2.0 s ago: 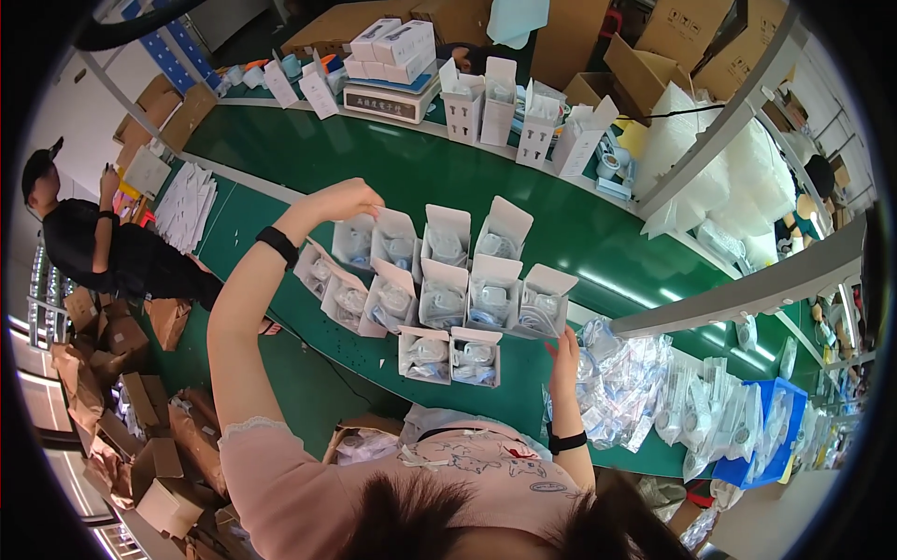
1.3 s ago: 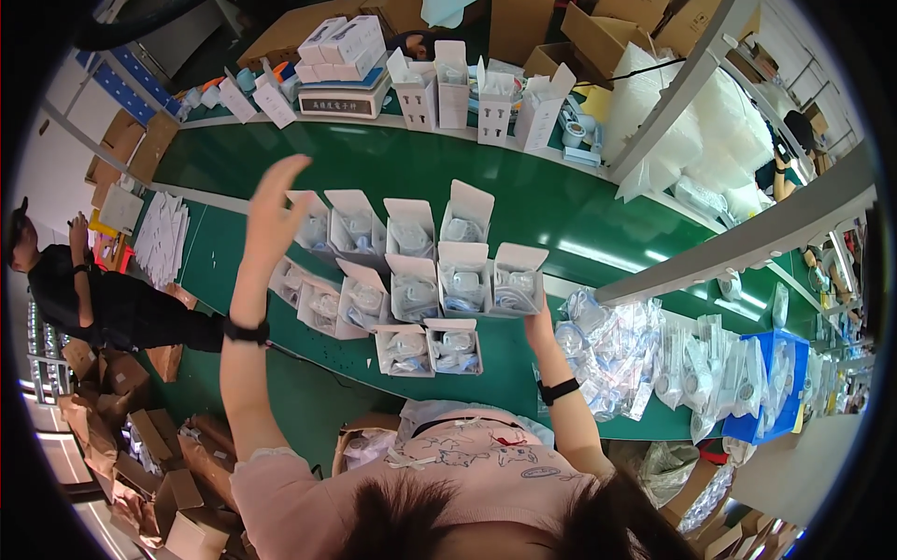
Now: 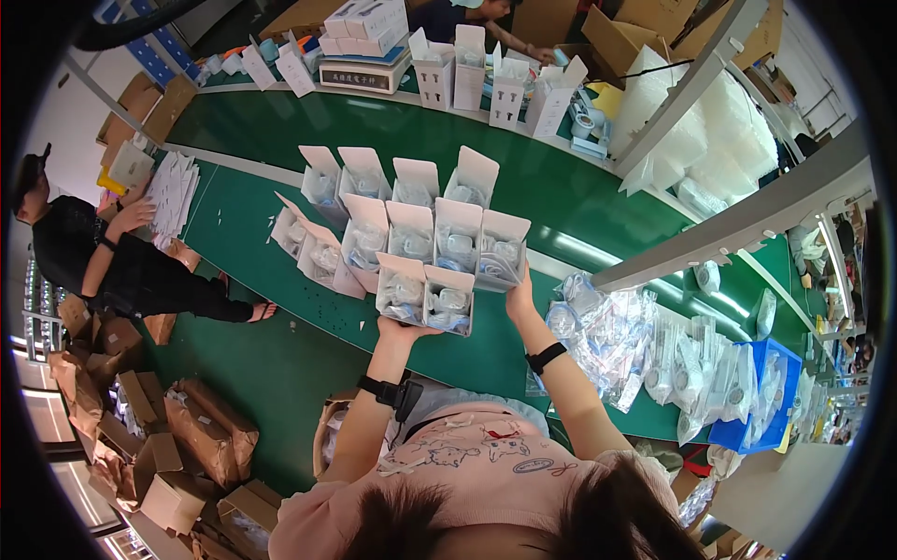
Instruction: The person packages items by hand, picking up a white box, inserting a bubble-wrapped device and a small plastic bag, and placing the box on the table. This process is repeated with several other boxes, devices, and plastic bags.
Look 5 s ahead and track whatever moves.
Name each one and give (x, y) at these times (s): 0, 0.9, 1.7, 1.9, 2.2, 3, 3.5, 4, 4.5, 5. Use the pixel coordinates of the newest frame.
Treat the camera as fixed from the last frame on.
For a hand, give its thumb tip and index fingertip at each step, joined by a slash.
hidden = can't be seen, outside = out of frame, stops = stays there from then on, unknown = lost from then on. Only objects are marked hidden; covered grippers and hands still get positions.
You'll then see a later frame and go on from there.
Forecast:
open white product box: (500, 252) (589, 200) (596, 92) (596, 96) (583, 102) stops
open white product box: (471, 181) (471, 181) (471, 181) (471, 181) (471, 181) (471, 194) (470, 205) (484, 117) (474, 90) (474, 88)
open white product box: (401, 291) (404, 300) (397, 334) (397, 337) (396, 340) (410, 290) (409, 292) (409, 333) (410, 332) (408, 292)
open white product box: (448, 301) (452, 311) (445, 343) (445, 347) (447, 348) (456, 298) (456, 301) (458, 343) (461, 344) (456, 304)
left hand: (388, 291)/(420, 281) (393, 326)/(404, 325) (394, 335)/(406, 332) (395, 336)/(407, 333) (394, 346)/(405, 344) (396, 320)/(405, 314) (398, 324)/(403, 315) (395, 367)/(400, 359) (392, 367)/(396, 359) (403, 330)/(407, 324)
right hand: (526, 253)/(510, 246) (567, 221)/(605, 210) (577, 105)/(614, 105) (575, 108)/(611, 107) (562, 122)/(597, 112) (483, 244)/(477, 208) (481, 254)/(470, 217) (461, 154)/(475, 137) (458, 118)/(493, 104) (457, 116)/(494, 104)

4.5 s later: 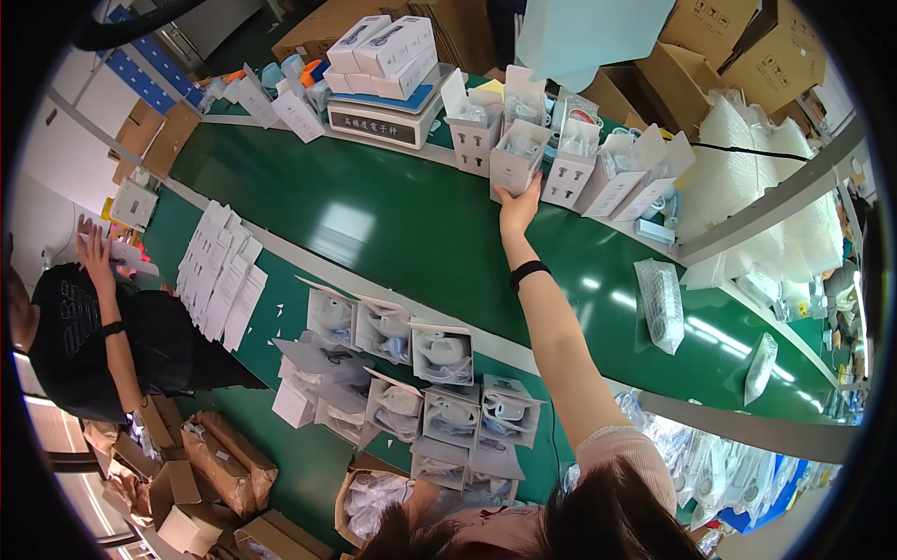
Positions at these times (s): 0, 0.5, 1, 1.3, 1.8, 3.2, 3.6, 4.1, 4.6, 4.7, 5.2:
open white product box: (439, 463) (439, 464) (439, 464) (439, 464) (437, 465) (410, 473) stops
open white product box: (492, 476) (492, 476) (492, 476) (492, 476) (489, 467) (469, 470) stops
white product box: (294, 400) (294, 400) (294, 400) (297, 385) (267, 487) (561, 483) (581, 495) (570, 468) (589, 457) (600, 468) (589, 483)
bubble-wrapped device: (660, 305) (660, 305) (660, 305) (660, 305) (660, 305) (545, 260) (563, 364) (625, 396) (573, 411) (579, 416) (537, 428)
left hand: (416, 456)/(420, 445) (429, 433)/(433, 421) (333, 428)/(323, 418) (310, 384)/(280, 358) (299, 473)/(262, 446) (538, 486)/(524, 440) (549, 496)/(568, 474) (550, 470)/(538, 448) (568, 462)/(547, 453) (574, 461)/(557, 450) (563, 474)/(561, 454)
right hand: (496, 185)/(541, 169) (495, 181)/(541, 166) (583, 309)/(578, 289) (605, 423)/(604, 405) (519, 439)/(516, 409) (574, 324)/(561, 310) (590, 427)/(583, 405) (639, 455)/(700, 427) (593, 481)/(611, 475) (620, 480)/(627, 475) (647, 425)/(665, 410)

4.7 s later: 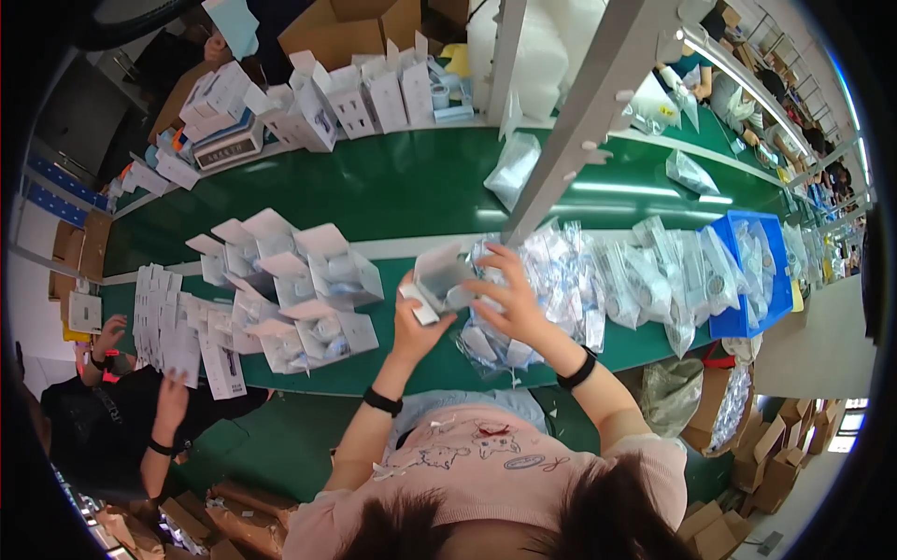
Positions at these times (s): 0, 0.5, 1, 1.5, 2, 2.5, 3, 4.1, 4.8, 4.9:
white product box: (439, 281) (421, 288) (422, 294) (418, 292) (413, 295) (447, 293) (638, 166) (426, 128) stops
bubble-wrapped device: (454, 280) (427, 293) (428, 294) hidden hidden hidden hidden hidden hidden hidden
bubble-wrapped device: (513, 169) (513, 169) (513, 169) (513, 169) (513, 169) (513, 169) (513, 169) (353, 174) (428, 279) (426, 282)
small plastic accessory bag: hidden (535, 252) (503, 265) (426, 298) (423, 295) hidden hidden hidden hidden hidden
left hand: (448, 308)/(411, 295) (434, 318)/(407, 291) (422, 303)/(409, 302) (408, 290)/(402, 287) (409, 292)/(403, 291) (433, 292)/(428, 291) (459, 310)/(456, 299) (465, 355)/(460, 313) (464, 350)/(454, 306) (463, 350)/(453, 307)
right hand: (482, 294)/(477, 281) (531, 261)/(542, 241) (515, 272)/(515, 259) (444, 287)/(433, 286) (435, 320)/(430, 303) (482, 330)/(480, 269) (609, 197)/(628, 185) (388, 177)/(369, 151) (449, 305)/(460, 276) (450, 306)/(462, 276)

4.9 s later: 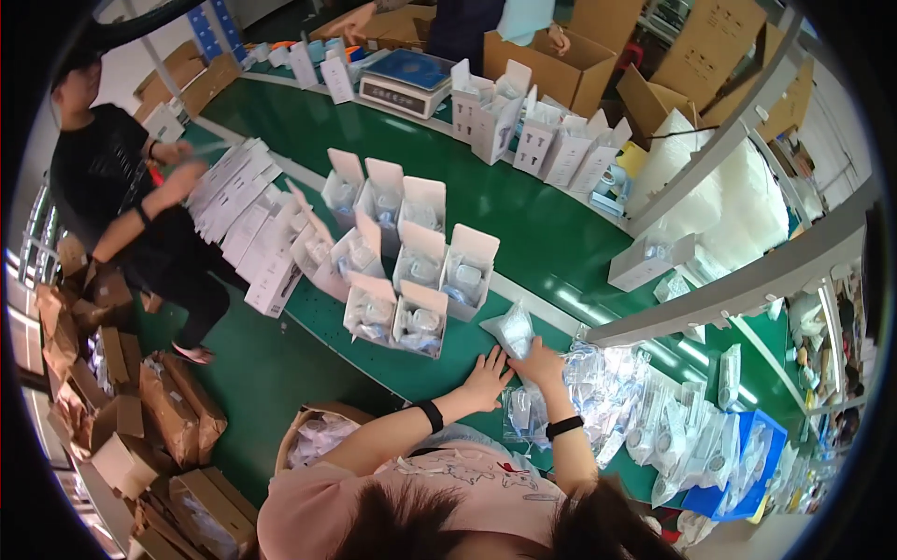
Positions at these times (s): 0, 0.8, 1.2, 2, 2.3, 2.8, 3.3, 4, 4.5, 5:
open white product box: (343, 189) (343, 189) (347, 187) (370, 149) (386, 82) (567, 192) (604, 262) (588, 230) stops
open white product box: (381, 199) (381, 199) (385, 197) (414, 171) (468, 116) (639, 241) (631, 295) (616, 259) stops
open white product box: (468, 272) (468, 272) (472, 273) (567, 328) (697, 397) (752, 362) (749, 354) (753, 336) stops
bubble-wrapped device: (676, 293) (676, 293) (676, 293) (676, 293) (676, 293) (676, 293) (676, 293) hidden hidden (572, 145)
bubble-wrapped device: (729, 375) (729, 375) (729, 375) (729, 375) (729, 375) (729, 375) (729, 375) (681, 345) (680, 322) (696, 356)
left hand: (498, 406)/(515, 366) (308, 346)/(332, 305) (364, 176)/(380, 161) (372, 132)/(382, 130) (400, 33)/(404, 31) (609, 157)/(602, 148) (632, 249)/(630, 246) (549, 192)/(562, 184) (570, 251)/(574, 239) (552, 137)/(562, 118)
right hand: (514, 364)/(537, 345) (535, 329)/(553, 296) (473, 310)/(505, 247) (533, 377)/(586, 333) (665, 439)/(708, 404) (741, 351)/(759, 364) (738, 364)/(744, 365) (661, 344)/(678, 325) (666, 356)/(672, 343) (682, 365)/(709, 336)

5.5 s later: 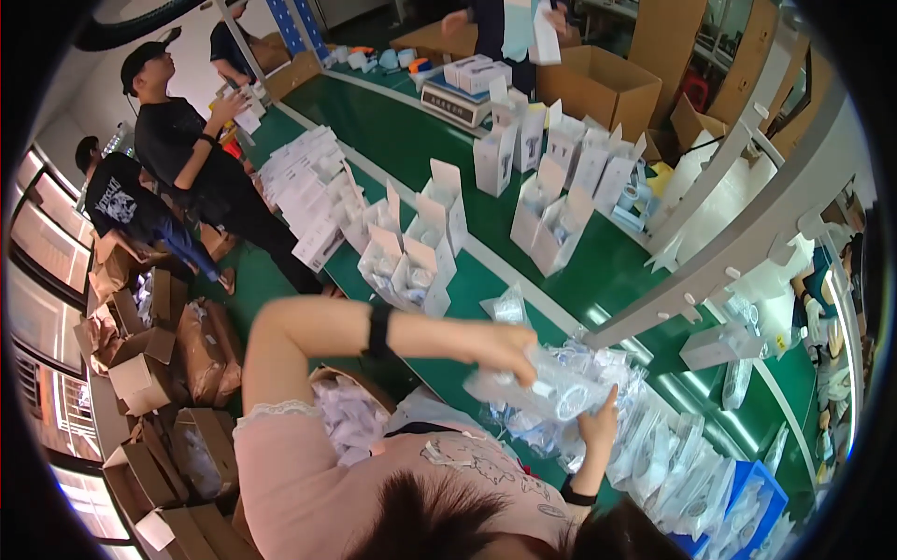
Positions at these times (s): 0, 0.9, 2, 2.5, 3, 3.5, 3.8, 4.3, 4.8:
open white product box: hidden (347, 195) (347, 195) (347, 195) (347, 195) (347, 195) (347, 195) (341, 186) (334, 133)
open white product box: (428, 235) (428, 235) (428, 235) (428, 235) (428, 235) (428, 235) (428, 235) (433, 254) (684, 409)
open white product box: (381, 263) (386, 273) (604, 244) (633, 262) (633, 262) (583, 222) (544, 178) stops
open white product box: (419, 281) (419, 282) (753, 378) (683, 271) stops
bubble-wrapped device: (526, 385) (550, 375) stops
left hand: (528, 379)/(527, 356) (382, 309)/(375, 282) (610, 272)/(596, 251) (535, 323)/(539, 305) (354, 258)/(351, 245) (333, 249)/(321, 230) (332, 224)/(323, 194) (341, 189)/(343, 190) (284, 133)/(293, 135)
right hand: (580, 419)/(618, 389) (423, 320)/(448, 278) (745, 389)/(754, 403) (673, 410)/(688, 403) (562, 250)/(593, 238) (564, 220)/(577, 197) (459, 267)/(494, 237) (428, 291)/(459, 255) (645, 453)/(683, 426)

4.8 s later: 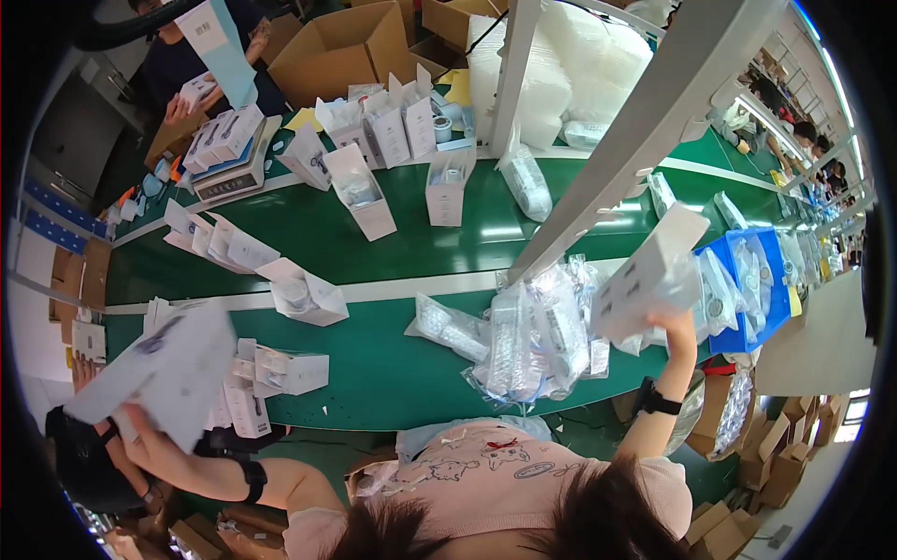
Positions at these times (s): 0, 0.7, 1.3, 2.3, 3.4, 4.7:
open white product box: (304, 293) (304, 293) (301, 290) (690, 216) hidden hidden
open white product box: (161, 371) (516, 184) (455, 194) (455, 194) (455, 194) hidden
open white product box: (261, 368) (261, 368) (261, 368) (261, 368) (297, 298) (752, 212)
open white product box: (297, 372) (297, 372) (296, 372) (310, 376) (356, 397) (693, 235)
open white product box: (649, 276) hidden hidden hidden (552, 179) hidden
left hand: (133, 402)/(138, 388) (486, 196)/(478, 193) (319, 381)/(274, 397) (329, 377)/(287, 387) (383, 406)/(337, 394) (679, 284)/(657, 229)
right hand: (644, 327)/(653, 279) (623, 200)/(641, 191) (322, 317)/(329, 255) (686, 226)/(698, 222) (296, 295)/(329, 255) (734, 216)/(748, 208)

